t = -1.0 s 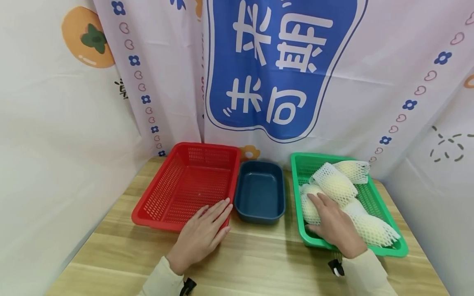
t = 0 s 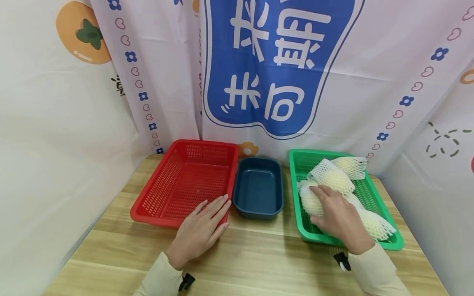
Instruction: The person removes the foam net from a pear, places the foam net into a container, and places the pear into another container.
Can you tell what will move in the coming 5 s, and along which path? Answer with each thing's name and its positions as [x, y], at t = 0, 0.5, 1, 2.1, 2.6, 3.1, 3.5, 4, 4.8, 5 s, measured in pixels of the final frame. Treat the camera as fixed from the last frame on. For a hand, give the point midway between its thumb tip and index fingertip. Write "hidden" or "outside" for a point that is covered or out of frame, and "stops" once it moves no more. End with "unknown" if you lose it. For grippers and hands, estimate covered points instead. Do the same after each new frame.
yellow pear: [314, 202] [311, 202] [292, 217] [260, 248] [260, 252] [263, 252] [264, 253] [265, 252] [263, 252] [259, 253]
white foam net: [312, 200] [309, 199] [289, 214] [258, 247] [259, 251] [262, 252] [263, 252] stops
right hand: [304, 200] [299, 198] [278, 213] [248, 246] [249, 250] [252, 251] [254, 251] stops

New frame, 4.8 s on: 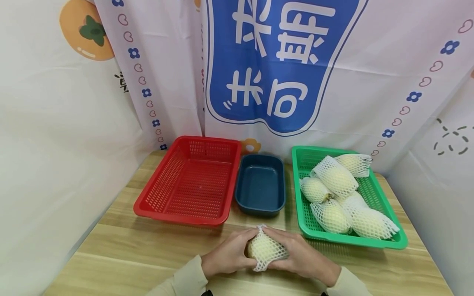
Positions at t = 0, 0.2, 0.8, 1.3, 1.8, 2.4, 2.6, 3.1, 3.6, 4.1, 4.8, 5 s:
yellow pear: [264, 248] [260, 249] [247, 248] [244, 248] stops
white foam net: [267, 248] [266, 249] [270, 249] [284, 249] [287, 215] [269, 181] [265, 182] [263, 188] stops
left hand: [255, 245] [254, 245] [245, 248] [240, 246] stops
right hand: [256, 245] [257, 246] [263, 244] [279, 246] [283, 214] [261, 180] [257, 182] [257, 187] [259, 175] [265, 181] [281, 213] [280, 218]

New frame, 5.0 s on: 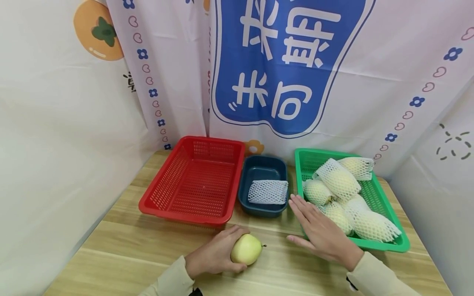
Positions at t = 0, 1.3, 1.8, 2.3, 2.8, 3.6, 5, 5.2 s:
yellow pear: [246, 249] [227, 206] [216, 196] [217, 197] [215, 203] [214, 208] stops
left hand: [242, 248] [226, 208] [214, 195] [214, 196] [213, 203] [210, 207] [238, 217] [238, 217]

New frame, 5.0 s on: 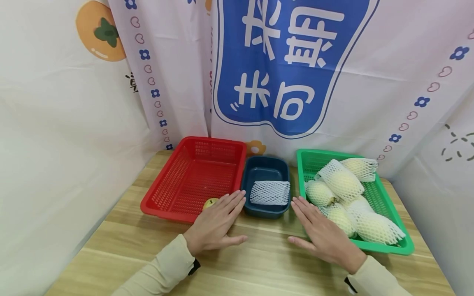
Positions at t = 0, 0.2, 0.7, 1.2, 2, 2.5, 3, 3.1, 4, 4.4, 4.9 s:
yellow pear: [344, 183] [344, 183] [344, 183] [344, 183] [339, 181] [333, 180] [320, 182] [317, 186] [275, 242] [269, 246] [269, 250]
white foam net: [341, 181] [341, 181] [341, 181] [341, 181] [334, 179] [328, 177] [316, 179] [312, 183] [270, 239] [264, 244] [264, 247]
right hand: [283, 219] [284, 220] [297, 199] [328, 171] [329, 181] [325, 178] [310, 181] [306, 184] [267, 237] [260, 244] [260, 249]

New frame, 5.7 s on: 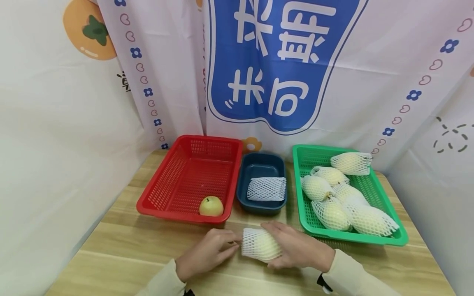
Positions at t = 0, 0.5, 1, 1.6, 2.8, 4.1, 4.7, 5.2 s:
yellow pear: [267, 247] [270, 248] [267, 248] [261, 247] [244, 245] stops
white foam net: [263, 245] [266, 246] [268, 248] [268, 248] [287, 236] [286, 193] [275, 167] [268, 172]
left hand: [235, 244] [247, 242] [257, 246] [252, 248] [241, 245] stops
right hand: [258, 243] [261, 244] [259, 244] [259, 243] [283, 230] [286, 191] [273, 166] [265, 169]

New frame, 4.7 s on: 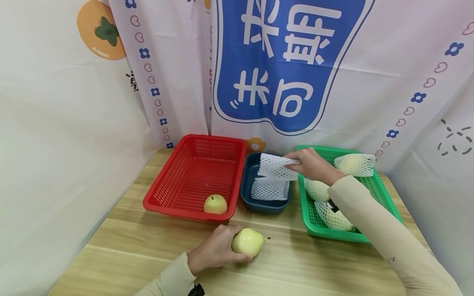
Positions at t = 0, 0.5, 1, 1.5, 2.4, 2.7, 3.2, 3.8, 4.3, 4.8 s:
yellow pear: [248, 243] [248, 243] [248, 243] [248, 243] [248, 243] [248, 244] [248, 247] [247, 248] [244, 246] [234, 229]
white foam net: [278, 167] [272, 171] [268, 192] stops
left hand: [245, 242] [244, 242] [244, 243] [245, 242] [245, 243] [245, 243] [246, 245] [244, 249] [241, 246] [235, 229]
right hand: [276, 166] [269, 169] [266, 197] [265, 195] [260, 195] [258, 199] [274, 198] [281, 215] stops

